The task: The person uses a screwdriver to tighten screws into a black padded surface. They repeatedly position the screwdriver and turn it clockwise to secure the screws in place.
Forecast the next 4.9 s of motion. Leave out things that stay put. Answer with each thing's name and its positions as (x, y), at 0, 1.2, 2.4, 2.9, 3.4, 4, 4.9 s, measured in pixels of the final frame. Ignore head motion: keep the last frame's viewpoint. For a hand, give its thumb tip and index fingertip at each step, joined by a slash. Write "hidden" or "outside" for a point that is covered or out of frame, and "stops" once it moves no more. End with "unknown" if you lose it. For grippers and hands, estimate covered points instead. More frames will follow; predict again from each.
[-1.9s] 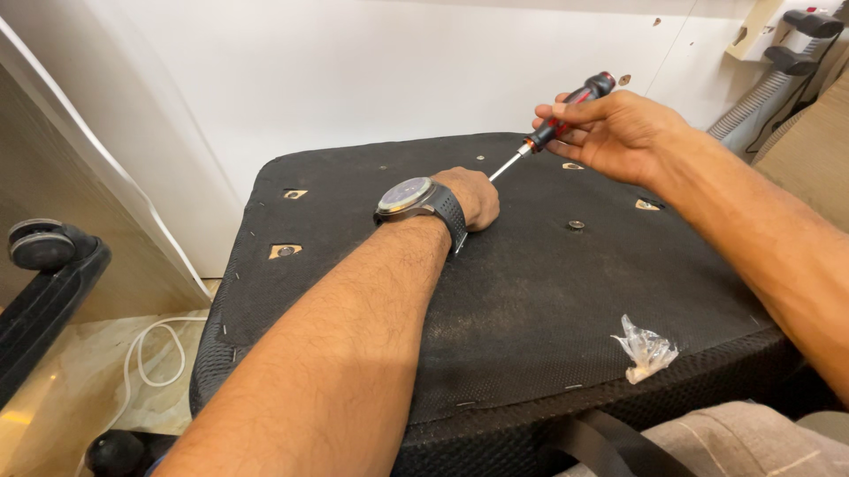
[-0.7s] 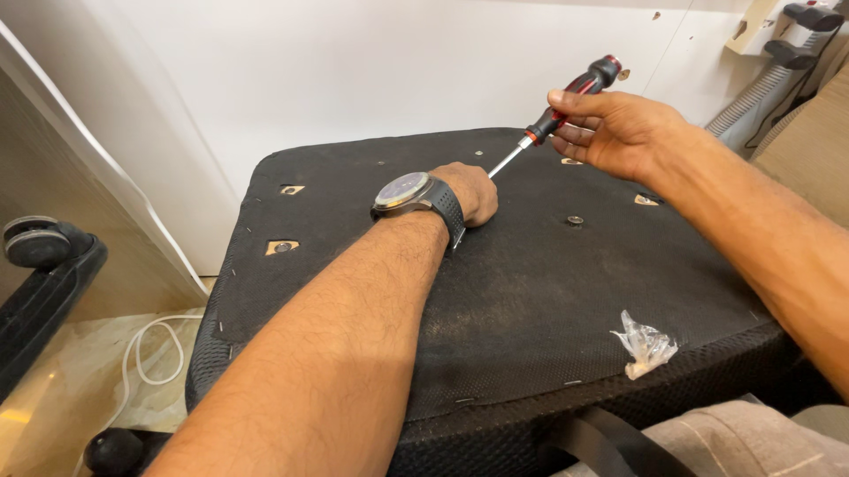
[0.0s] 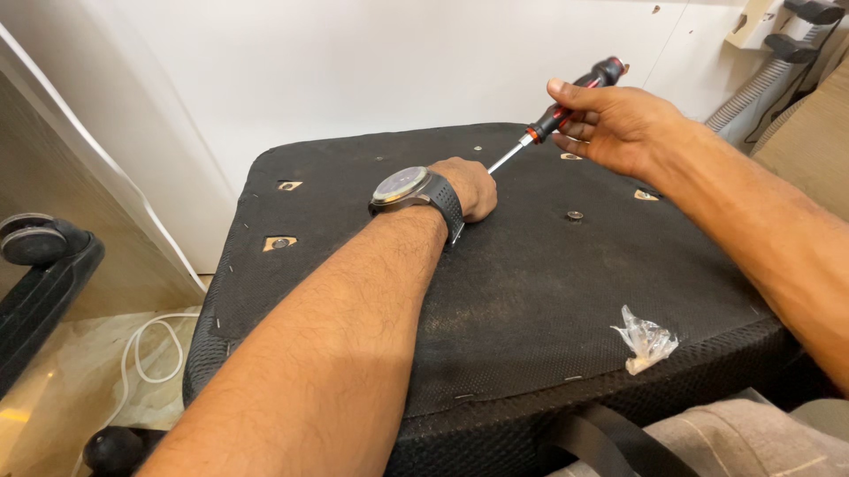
right hand: (557, 91)/(566, 98) (555, 93)/(549, 86) (555, 99)/(560, 100) (557, 99)/(555, 101) (551, 106)/(559, 112) (555, 96)/(554, 96) (555, 96)/(565, 99)

